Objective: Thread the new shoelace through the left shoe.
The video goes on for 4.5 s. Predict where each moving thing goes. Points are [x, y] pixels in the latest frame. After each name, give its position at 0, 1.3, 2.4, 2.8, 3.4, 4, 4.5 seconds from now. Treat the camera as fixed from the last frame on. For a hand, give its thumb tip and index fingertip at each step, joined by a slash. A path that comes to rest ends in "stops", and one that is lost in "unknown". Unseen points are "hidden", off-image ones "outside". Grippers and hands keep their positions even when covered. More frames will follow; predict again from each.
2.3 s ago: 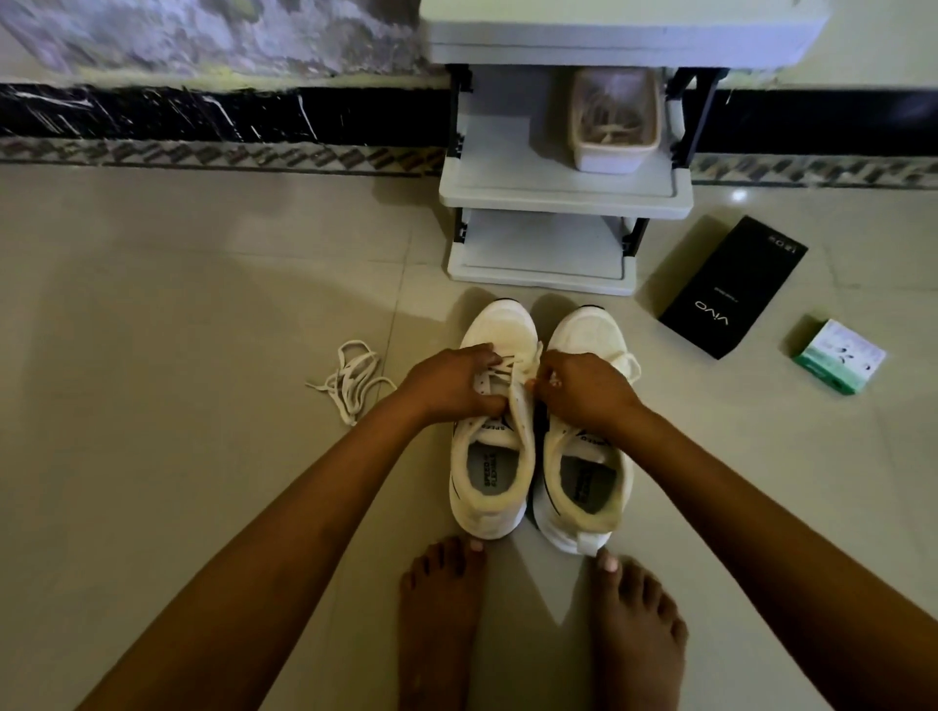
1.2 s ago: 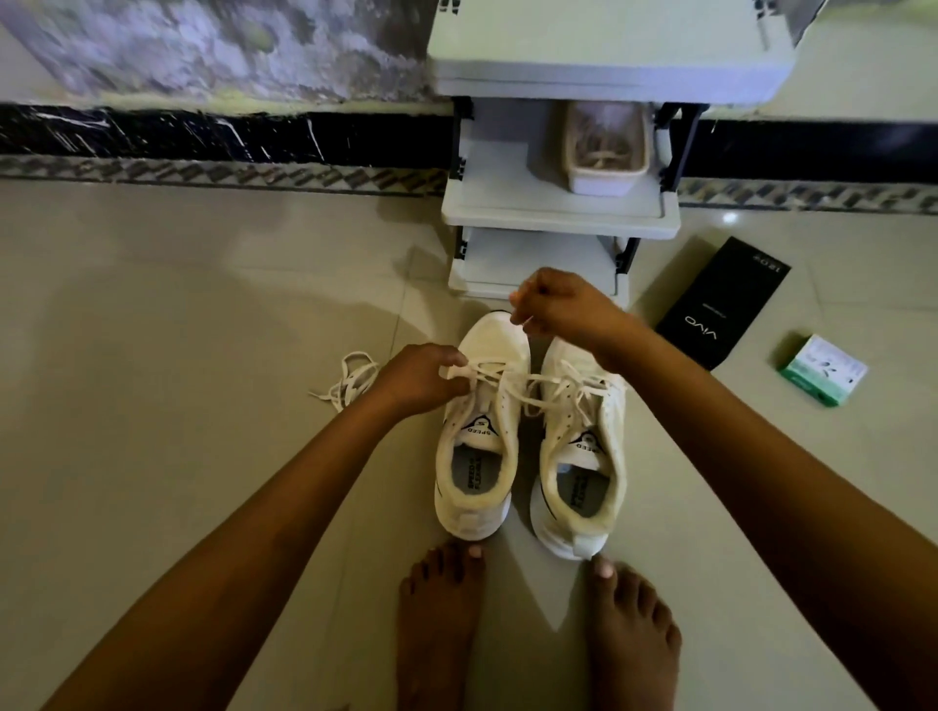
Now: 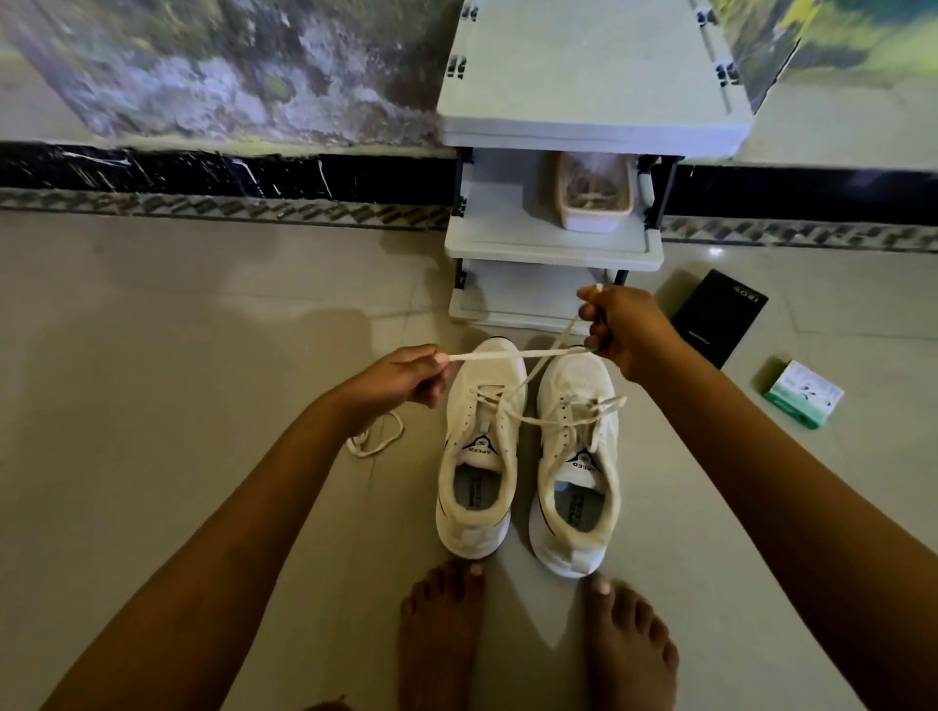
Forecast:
white shoelace: [525, 369] [481, 395] [480, 397] [458, 390] [452, 374] [432, 354] [472, 399]
left hand: [444, 355]/[448, 383] [450, 421]/[471, 403] [462, 397]/[459, 404] [423, 315]/[436, 324] [395, 300]/[409, 309] [383, 302]/[390, 316] [468, 383]/[468, 400]
right hand: [593, 294]/[573, 294] [485, 401]/[485, 407] [474, 403]/[482, 378] [470, 423]/[487, 378] [470, 423]/[493, 376] [471, 429]/[493, 378] [473, 432]/[494, 375]

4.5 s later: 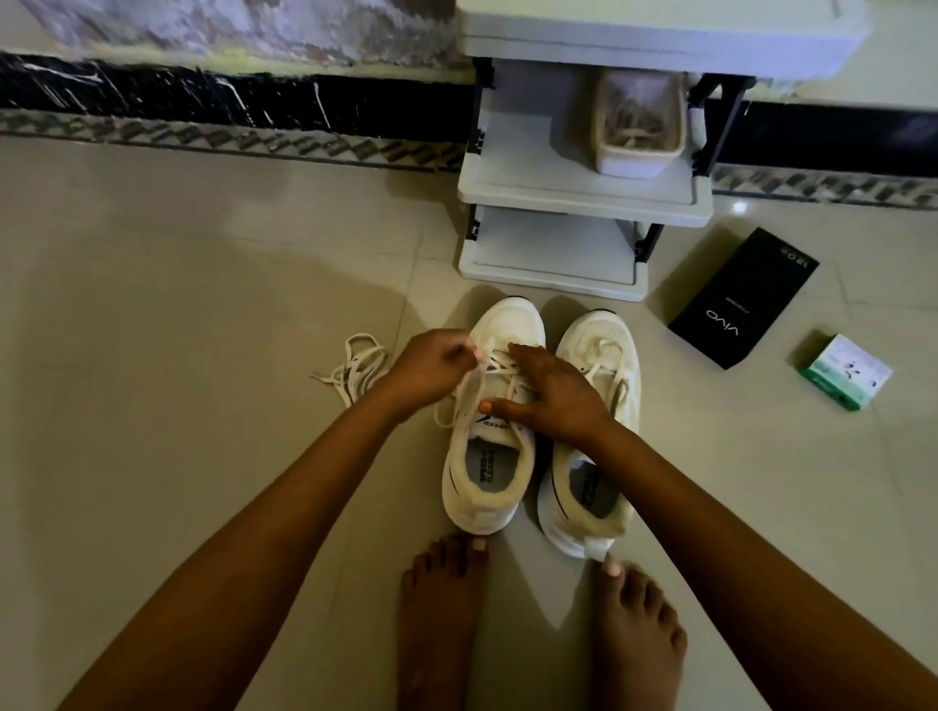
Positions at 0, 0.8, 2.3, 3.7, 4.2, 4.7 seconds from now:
white shoelace: [484, 367] [494, 362] [518, 377] [532, 379] [515, 369] [513, 371]
left hand: [479, 349]/[479, 367] [494, 336]/[504, 280] [508, 374]/[515, 377] [504, 394]/[498, 347] [503, 416]/[495, 348] [505, 415]/[497, 349]
right hand: [483, 402]/[508, 339] [484, 369]/[494, 358] [533, 396]/[527, 390] [553, 347]/[543, 348] [539, 371]/[544, 380] [519, 369]/[532, 372]

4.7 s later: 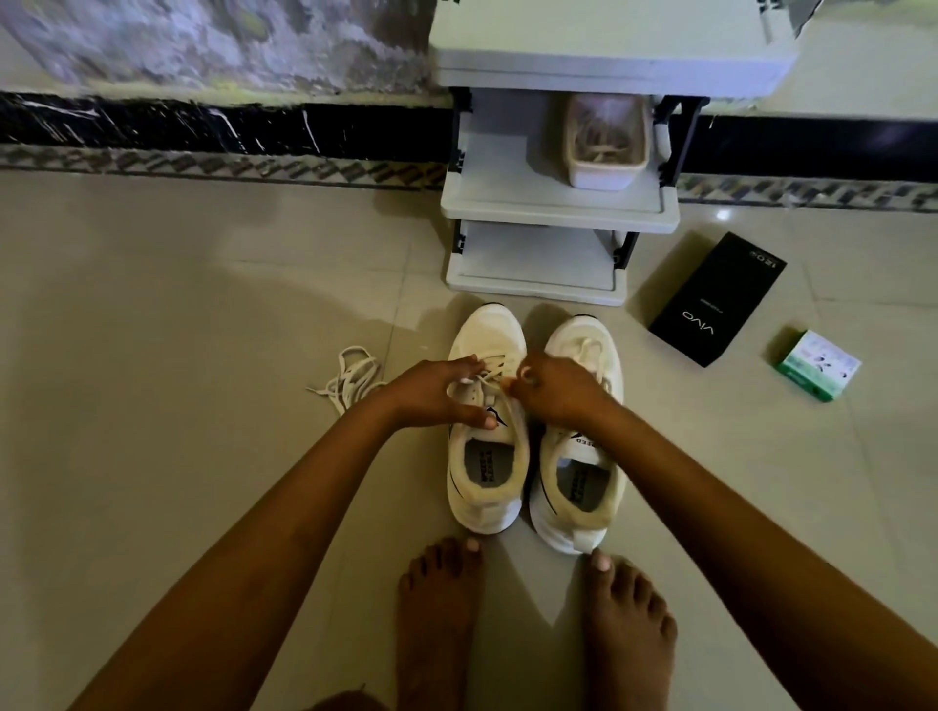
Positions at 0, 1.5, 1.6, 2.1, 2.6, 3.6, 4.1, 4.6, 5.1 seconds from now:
white shoelace: [498, 375] [509, 381] [507, 378] [524, 390] [541, 351] [508, 367] [493, 376] [482, 375] [480, 372]
left hand: [493, 417]/[483, 355] [495, 418]/[479, 357] [495, 419]/[479, 358] [497, 420]/[481, 358] [533, 379]/[540, 348] [464, 339]/[443, 346] [493, 359]/[490, 351] [454, 399]/[470, 392] [447, 401]/[468, 390]
right hand: [504, 372]/[517, 376] [523, 356]/[537, 385] [513, 361]/[537, 388] [524, 360]/[526, 368] [537, 260]/[529, 251] [574, 349]/[576, 353] [504, 357]/[497, 357] [484, 384]/[486, 383] [481, 379]/[485, 386]

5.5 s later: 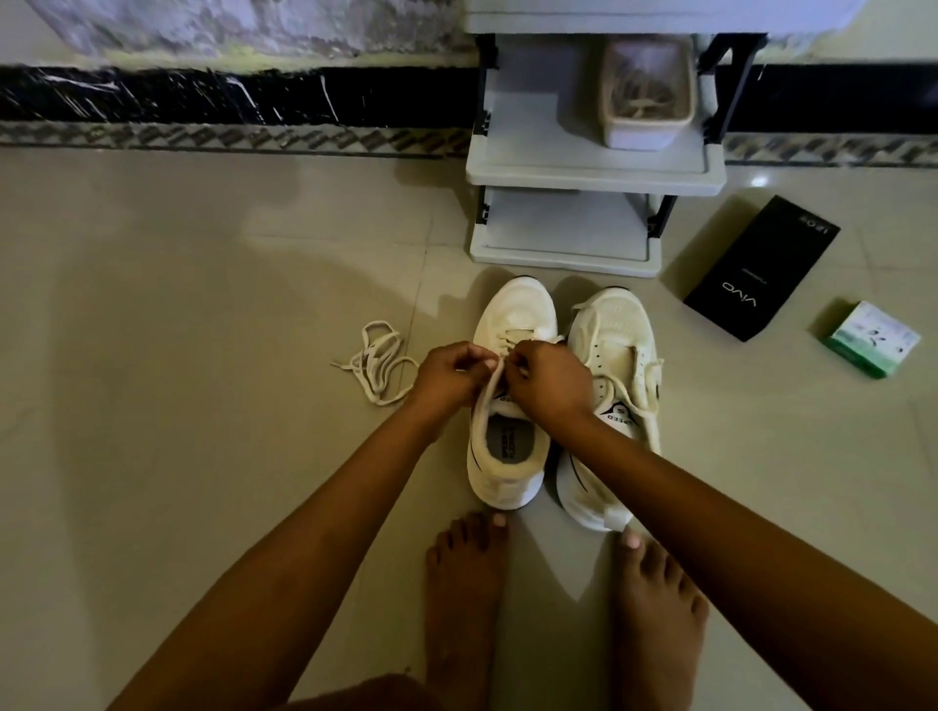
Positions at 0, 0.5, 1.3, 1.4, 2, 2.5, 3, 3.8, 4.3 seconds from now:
white shoelace: [507, 347] [493, 349] [508, 351] [515, 353] [495, 354] [503, 358] [515, 353] [531, 357] [534, 359]
left hand: [489, 359]/[498, 360] [440, 261]/[454, 267] [483, 303]/[480, 292] [505, 345]/[502, 325] [469, 294]/[467, 280] [482, 333]/[489, 348] [500, 339]/[514, 340] [526, 361]/[521, 346] [531, 347]/[522, 337]
right hand: [510, 357]/[512, 366] [501, 372]/[524, 331] [506, 379]/[525, 333] [508, 380]/[526, 334] [508, 384]/[527, 332] [505, 385]/[527, 330] [515, 379]/[545, 377] [548, 370]/[544, 377] [544, 373]/[539, 388]

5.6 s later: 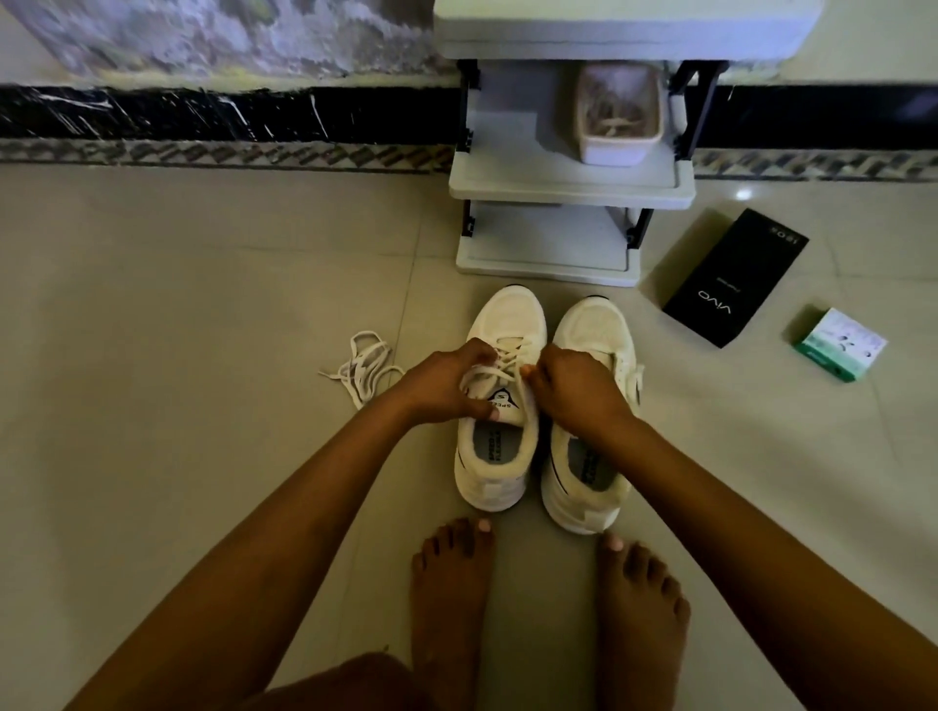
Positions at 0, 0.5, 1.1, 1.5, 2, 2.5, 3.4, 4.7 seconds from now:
white shoelace: [503, 367] [529, 368] [541, 367] [519, 365] [519, 367] [528, 349] [508, 350] [501, 356]
left hand: [499, 412]/[495, 353] [506, 415]/[497, 349] [504, 419]/[494, 354] [498, 414]/[488, 351] [503, 392]/[493, 349] [521, 301]/[543, 326] [451, 315]/[460, 309] [467, 379]/[481, 379]
right hand: [524, 361]/[538, 366] [533, 297]/[541, 322] [564, 256]/[559, 283] [538, 380]/[562, 394] [543, 314]/[526, 298] [548, 259]/[535, 229] [528, 383]/[545, 381] [496, 368]/[496, 372]

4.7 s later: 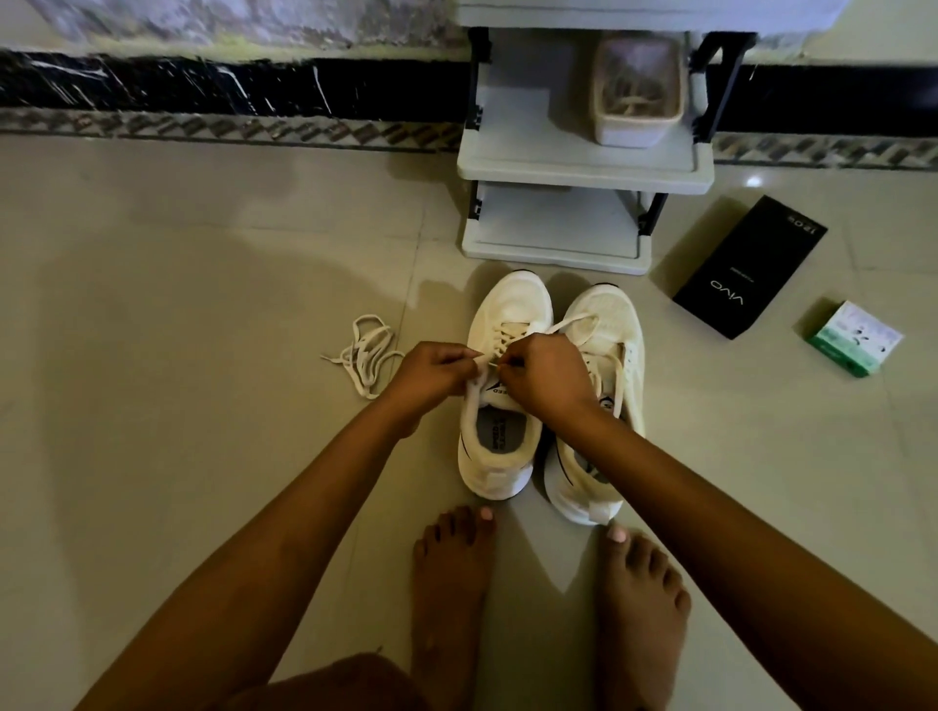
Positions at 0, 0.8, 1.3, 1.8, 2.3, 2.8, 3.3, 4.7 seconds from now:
white shoelace: [507, 343] [507, 343] [495, 329] [506, 347] [513, 356] [496, 338] [514, 346] [527, 355]
left hand: [471, 366]/[486, 367] [482, 361]/[492, 362] [466, 263]/[479, 271] [489, 322]/[499, 336] [492, 351]/[481, 352] [464, 309]/[461, 303] [512, 370]/[502, 339] [520, 360]/[520, 353]
right hand: [502, 356]/[502, 360] [502, 362]/[498, 368] [499, 383]/[507, 336] [498, 383]/[510, 336] [503, 391]/[512, 334] [508, 378]/[519, 335] [550, 352]/[549, 361] [536, 373]/[529, 348]

